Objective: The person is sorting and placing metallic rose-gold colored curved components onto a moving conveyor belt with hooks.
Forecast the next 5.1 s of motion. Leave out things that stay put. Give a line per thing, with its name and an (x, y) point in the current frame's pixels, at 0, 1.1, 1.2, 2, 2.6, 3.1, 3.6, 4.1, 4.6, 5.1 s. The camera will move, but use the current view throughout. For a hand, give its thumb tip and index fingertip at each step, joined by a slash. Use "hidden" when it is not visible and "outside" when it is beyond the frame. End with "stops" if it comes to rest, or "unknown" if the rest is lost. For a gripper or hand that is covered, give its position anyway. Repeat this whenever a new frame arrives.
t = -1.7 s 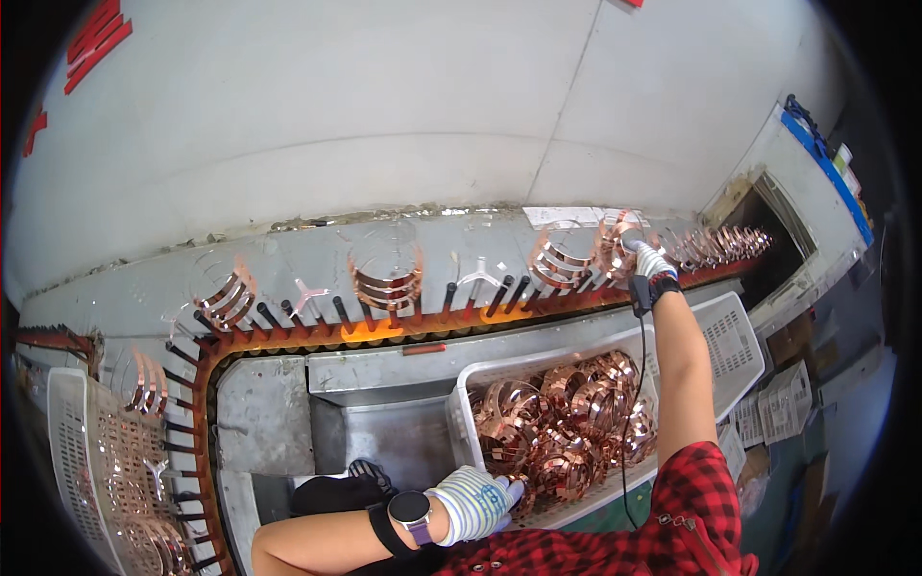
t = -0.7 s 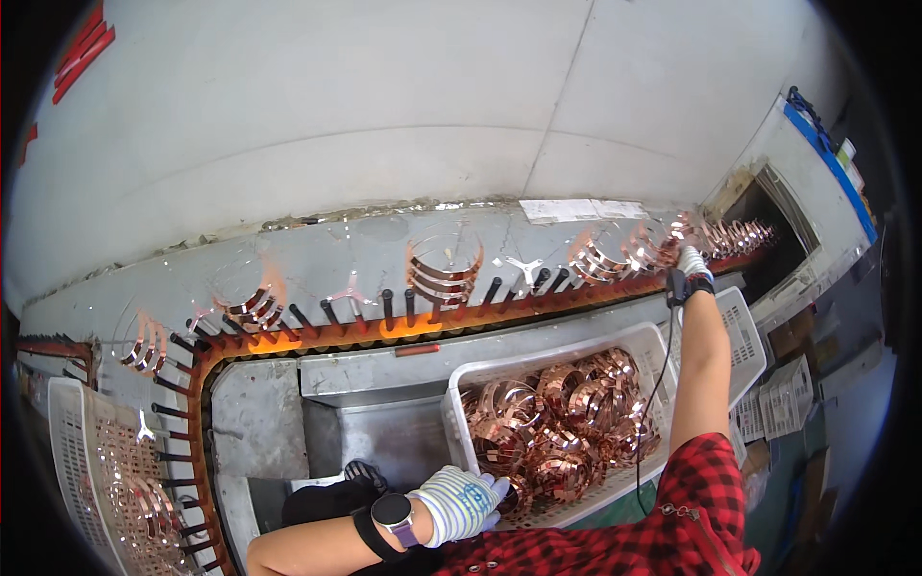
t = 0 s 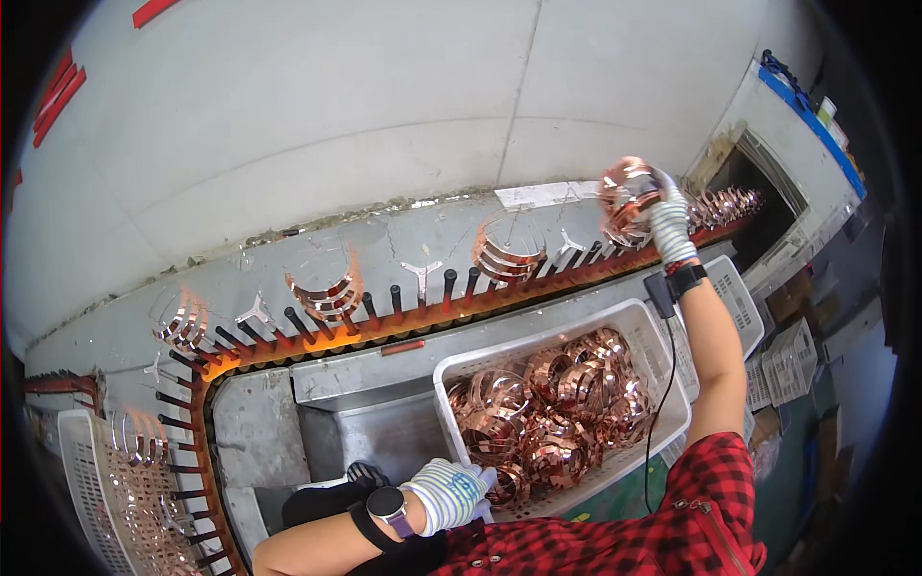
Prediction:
bunch of rose-gold curved components: (630, 200) (681, 206) (690, 211) hidden hidden hidden hidden hidden hidden hidden
bunch of rose-gold curved components: hidden hidden hidden hidden hidden (692, 200) (732, 190) (712, 198) (746, 186) (746, 196)
left hand: (485, 506)/(485, 474) (608, 461)/(601, 433) (612, 460)/(605, 433) (689, 425)/(682, 404) (722, 405)/(712, 386) (735, 371)/(723, 357) (745, 353)/(735, 338) (743, 341)/(733, 327) (749, 332)/(737, 318) (750, 322)/(739, 309)
right hand: (647, 189)/(647, 168) (698, 202)/(694, 182) (703, 205)/(698, 185) (724, 300)/(728, 287) (727, 307)/(737, 291) (704, 187)/(687, 202) (736, 181)/(733, 174) (718, 188)/(709, 194) (752, 183)/(752, 174) (751, 190)/(744, 192)

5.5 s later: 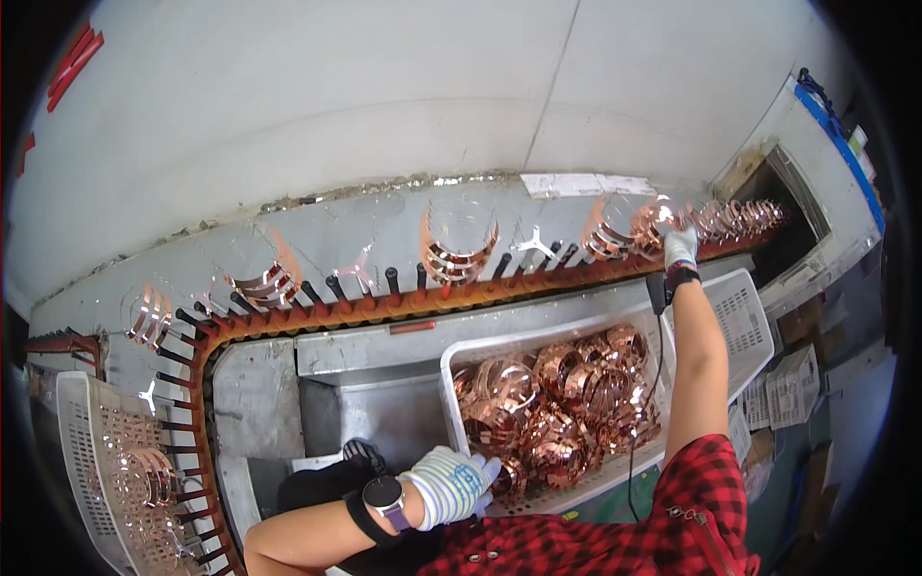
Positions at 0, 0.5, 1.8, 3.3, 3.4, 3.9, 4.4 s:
bunch of rose-gold curved components: (658, 228) (663, 267) hidden hidden hidden hidden hidden
bunch of rose-gold curved components: hidden hidden hidden (698, 209) (713, 216) (745, 216) (724, 212)
left hand: (488, 495)/(486, 464) (497, 501)/(499, 469) (597, 417)/(586, 393) (693, 365)/(676, 352) (700, 360)/(684, 347) (700, 352)/(688, 338) (697, 349)/(686, 337)
right hand: (665, 216)/(677, 208) (669, 224)/(651, 215) (681, 294)/(702, 281) (692, 223)/(692, 212) (720, 211)/(723, 201) (748, 214)/(745, 217) (726, 221)/(728, 215)

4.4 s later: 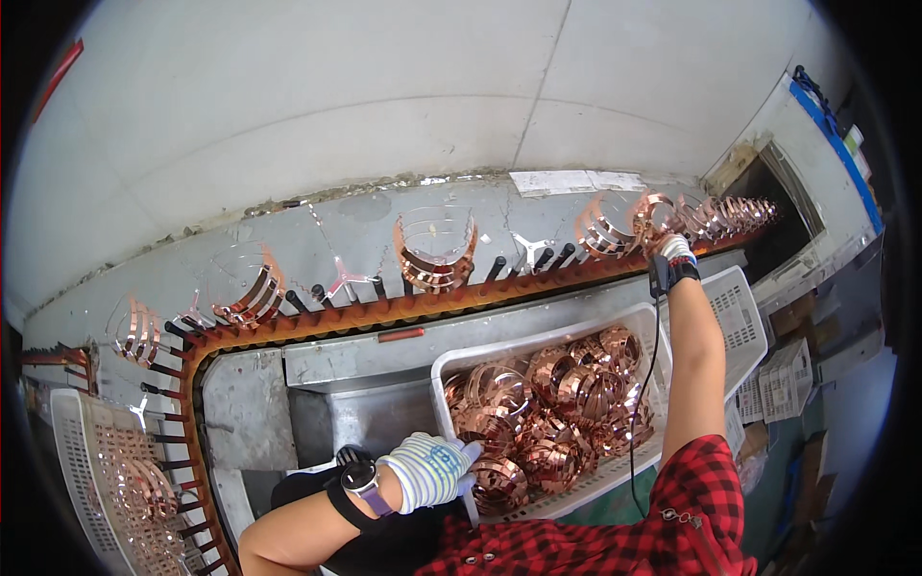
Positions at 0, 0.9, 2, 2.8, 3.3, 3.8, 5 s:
bunch of rose-gold curved components: (657, 220) (574, 420) hidden hidden hidden hidden hidden
bunch of rose-gold curved components: hidden hidden hidden hidden (648, 213) (707, 195) (709, 211)
left hand: (469, 478)/(467, 449) (502, 432)/(489, 407) (572, 302)/(550, 286) (665, 283)/(642, 271) (681, 331)/(665, 320) (698, 329)/(682, 316) (726, 315)/(712, 305)
right hand: (658, 235)/(664, 224) (589, 406)/(577, 372) (570, 425)/(577, 394) (650, 370)/(641, 358) (666, 204)/(643, 218) (716, 184)/(711, 172) (715, 204)/(706, 208)

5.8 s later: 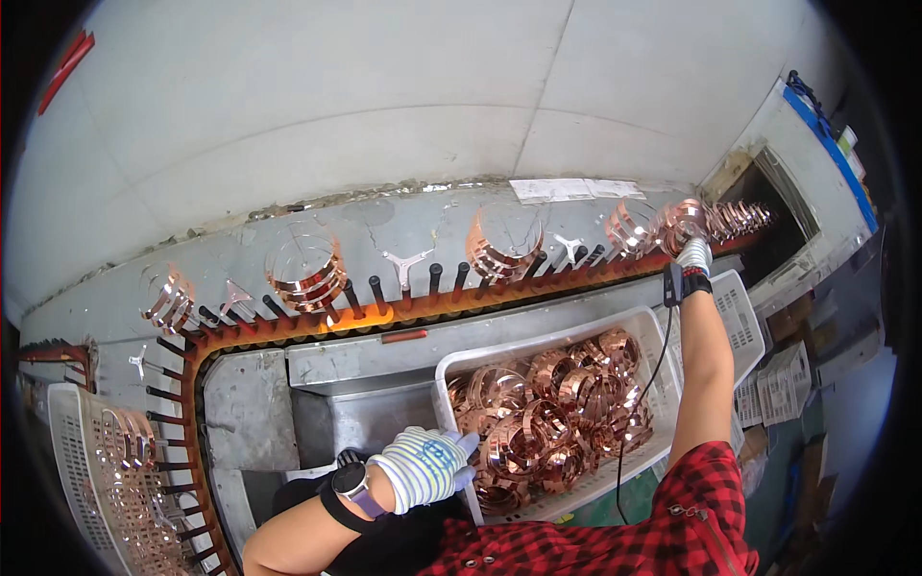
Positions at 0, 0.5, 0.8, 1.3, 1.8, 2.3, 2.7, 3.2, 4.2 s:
bunch of rose-gold curved components: (683, 228) (650, 227) (656, 226) (689, 232) (684, 228) (678, 252) (622, 338) (648, 327) hidden
left hand: (464, 471)/(459, 439) (494, 450)/(482, 419) (505, 448)/(491, 419) (504, 436)/(491, 410) (507, 435)/(493, 410) (514, 430)/(503, 404) (528, 422)/(516, 398) (586, 400)/(570, 380) (669, 350)/(651, 337)
right hand: (669, 246)/(679, 232) (646, 224)/(641, 227) (671, 226)/(678, 203) (675, 256)/(690, 248) (659, 231)/(658, 232) (695, 242)/(684, 233) (648, 327)/(646, 317) (637, 368)/(635, 341) (636, 219)/(632, 221)

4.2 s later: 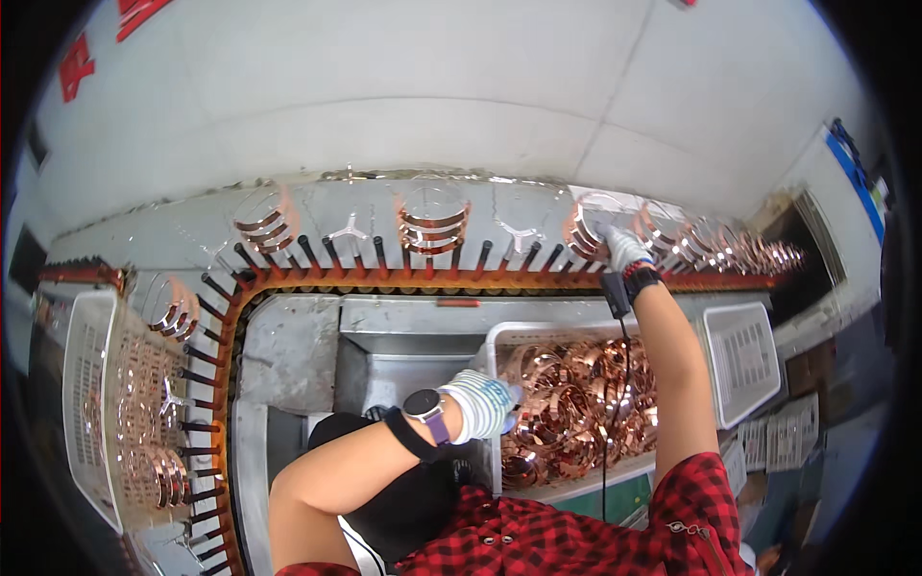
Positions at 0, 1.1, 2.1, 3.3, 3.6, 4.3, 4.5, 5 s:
bunch of rose-gold curved components: (591, 230) (628, 227) (739, 228) (747, 248) (746, 243) (734, 239) (772, 236) (773, 244)
left hand: (502, 419)/(500, 393) (580, 391)/(571, 370) (649, 381)/(640, 362) (695, 360)/(683, 346) (702, 355)/(691, 342) (722, 341)/(709, 331) (726, 343)/(714, 332) (730, 340)/(717, 328)
right hand: (584, 230)/(586, 231) (636, 230)/(637, 218) (739, 228)/(738, 219) (739, 266)/(743, 257) (755, 234)/(751, 227) (752, 242)/(753, 235) (784, 238)/(780, 230) (762, 254)/(764, 257)

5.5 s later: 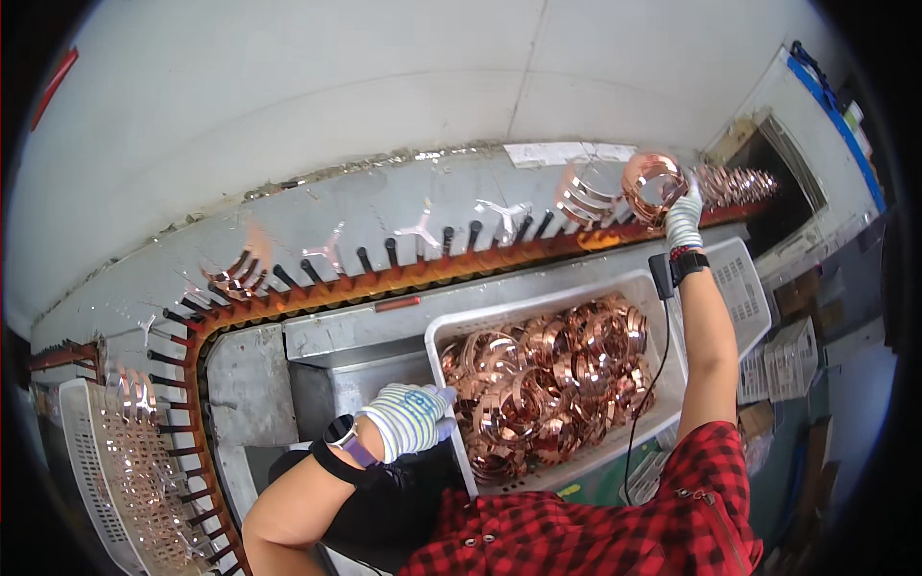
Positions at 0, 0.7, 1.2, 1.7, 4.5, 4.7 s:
bunch of rose-gold curved components: (654, 187) (627, 329) hidden hidden hidden hidden
left hand: (465, 422)/(458, 392) (557, 403)/(552, 369) (628, 345)/(615, 314) (862, 402)/(825, 334) unknown
right hand: (708, 182)/(704, 176) (678, 326)/(686, 296) (751, 358)/(765, 340) (863, 379)/(868, 358) unknown

